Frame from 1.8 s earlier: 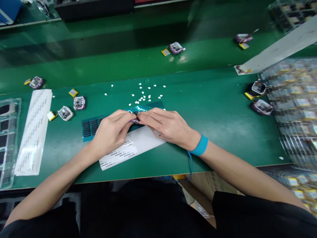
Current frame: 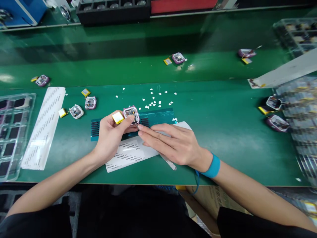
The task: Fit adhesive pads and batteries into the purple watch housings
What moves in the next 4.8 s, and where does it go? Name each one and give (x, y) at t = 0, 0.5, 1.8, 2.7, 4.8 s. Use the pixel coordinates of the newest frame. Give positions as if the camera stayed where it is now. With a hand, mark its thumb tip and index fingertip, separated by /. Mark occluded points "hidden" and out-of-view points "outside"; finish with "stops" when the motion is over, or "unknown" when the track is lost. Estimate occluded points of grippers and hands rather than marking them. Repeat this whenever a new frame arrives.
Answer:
metal tweezers: (158, 149) (162, 144) (174, 149) (174, 117) (160, 145)
purple watch housing with wired battery: (131, 116) (132, 115) (117, 71) (100, 72) (100, 72)
purple watch housing with wired battery: (178, 58) (178, 58) (178, 58) (148, 102) (142, 134)
left hand: (137, 115)/(131, 118) (138, 114)/(131, 111) (120, 71)/(118, 68) (158, 96)/(150, 90) (150, 129)/(153, 127)
right hand: (146, 140)/(139, 136) (151, 137)/(140, 130) (156, 141)/(153, 131) (171, 119)/(161, 111) (171, 130)/(153, 126)

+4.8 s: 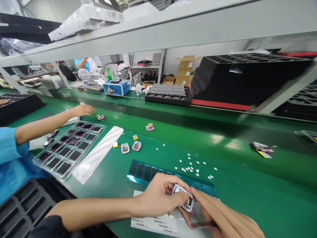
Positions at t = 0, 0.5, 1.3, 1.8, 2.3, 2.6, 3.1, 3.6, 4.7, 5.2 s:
metal tweezers: (202, 225) (245, 185) (197, 221) (211, 226) outside (224, 216) (205, 203) (204, 201) (232, 198) (229, 197)
purple watch housing with wired battery: (183, 198) (187, 193) (191, 198) (195, 203) (199, 217) (184, 232) (185, 229) (185, 228) (205, 210) (203, 209)
left hand: (197, 196)/(194, 197) (193, 193)/(192, 192) (189, 200)/(186, 190) (187, 201)/(186, 200) (185, 220)/(192, 222) (159, 230)/(172, 228) (160, 224)/(172, 223) (161, 222)/(172, 220) (207, 231)/(199, 206) (203, 228)/(199, 207)
right hand: (215, 212)/(198, 195) (217, 177)/(216, 167) (207, 207)/(188, 191) (193, 203)/(188, 195) (216, 214)/(202, 207) (215, 200)/(200, 220) (189, 193)/(193, 210) (188, 196)/(191, 212) (216, 189)/(209, 199) (215, 189)/(208, 199)

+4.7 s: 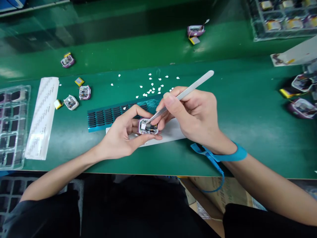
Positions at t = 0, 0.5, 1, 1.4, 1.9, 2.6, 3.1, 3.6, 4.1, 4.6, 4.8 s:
metal tweezers: (180, 97) (177, 97) (177, 98) (184, 89) (169, 94) (168, 90) (164, 106) (179, 118) (162, 138) (157, 140) (157, 139)
purple watch housing with wired battery: (148, 127) (148, 127) (147, 127) (114, 93) (130, 107) (141, 114) (142, 115) (110, 83) (111, 91) (117, 99) (118, 100)
left hand: (159, 138)/(152, 122) (157, 137)/(152, 123) (153, 130)/(151, 122) (126, 93)/(133, 95) (131, 105)/(137, 108) (137, 116)/(144, 114) (137, 115)/(144, 115) (122, 91)/(125, 91) (125, 96)/(117, 102) (128, 103)/(118, 110) (129, 103)/(118, 110)
right hand: (161, 95)/(159, 111) (161, 96)/(159, 111) (157, 100)/(155, 115) (170, 87)/(160, 98) (155, 93)/(151, 102) (156, 90)/(150, 102) (152, 103)/(144, 106) (159, 110)/(145, 103) (152, 127)/(138, 122) (146, 127)/(135, 123) (146, 127)/(135, 122)

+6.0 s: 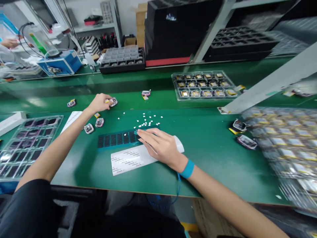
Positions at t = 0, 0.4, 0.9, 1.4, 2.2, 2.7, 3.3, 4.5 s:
metal tweezers: (151, 145) (154, 134) (157, 122) (149, 147) (151, 146) (155, 143) (146, 154) (149, 150)
purple watch housing with wired battery: (113, 102) (92, 107) stops
purple watch housing with wired battery: (146, 93) (142, 94) (133, 130) (134, 140) stops
left hand: (116, 97)/(114, 95) (145, 91)/(144, 90) (139, 126)/(138, 125) (137, 141)/(141, 136) (137, 143)/(139, 133) (137, 143)/(139, 133) (136, 142)/(139, 133) (139, 138)/(142, 136)
right hand: (140, 138)/(137, 135) (147, 132)/(141, 128) (151, 125)/(150, 133) (142, 141)/(139, 139) (144, 140)/(138, 136) (144, 139)/(141, 138) (147, 141)/(139, 139) (150, 139)/(140, 138)

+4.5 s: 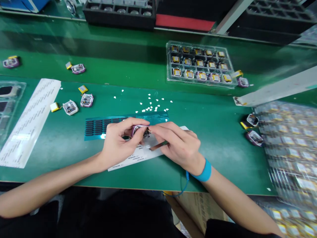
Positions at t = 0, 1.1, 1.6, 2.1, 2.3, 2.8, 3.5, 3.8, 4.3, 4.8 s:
metal tweezers: (159, 145) (159, 133) (151, 143) (156, 126) (171, 127) (197, 117) (157, 138) (159, 133) (178, 119) (175, 118)
purple watch housing with wired battery: (141, 131) (145, 134) (142, 132) (140, 133) (144, 133) (147, 133) (143, 132) (143, 133) (147, 134) (147, 134)
left hand: (147, 129)/(151, 126) (151, 133)/(146, 127) (147, 133)/(141, 129) (145, 132)/(142, 130) (149, 135)/(147, 128) (148, 131)/(145, 127) (148, 130)/(144, 127) (146, 131)/(144, 128) (152, 141)/(152, 128) (153, 143)/(153, 128)
right hand: (161, 130)/(148, 129) (163, 126)/(150, 125) (160, 133)/(144, 124) (147, 130)/(144, 129) (149, 129)/(146, 129) (214, 94)/(178, 122) (144, 141)/(147, 152) (149, 131)/(150, 147) (164, 117)/(157, 128) (162, 116)/(155, 128)

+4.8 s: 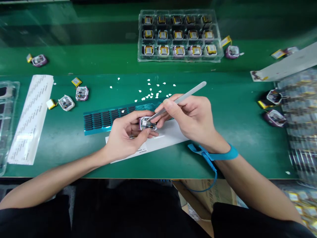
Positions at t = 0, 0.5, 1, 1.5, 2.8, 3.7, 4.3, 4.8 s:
metal tweezers: (176, 102) (177, 103) (212, 101) (168, 108) (174, 121) (160, 148) (160, 152) (155, 150)
purple watch housing with wired battery: (148, 124) (147, 125) (149, 124) (116, 112) (130, 98) (128, 106) stops
left hand: (154, 133)/(154, 116) (154, 130)/(154, 117) (151, 122)/(156, 115) (113, 113)/(115, 113) (129, 97)/(132, 101) (130, 108)/(119, 117) stops
right hand: (161, 101)/(155, 117) (159, 105)/(154, 120) (183, 102)/(169, 105) (153, 111)/(154, 123) (162, 119)/(152, 110) (146, 135)/(137, 131) (146, 138)/(137, 132) (145, 139)/(138, 130)

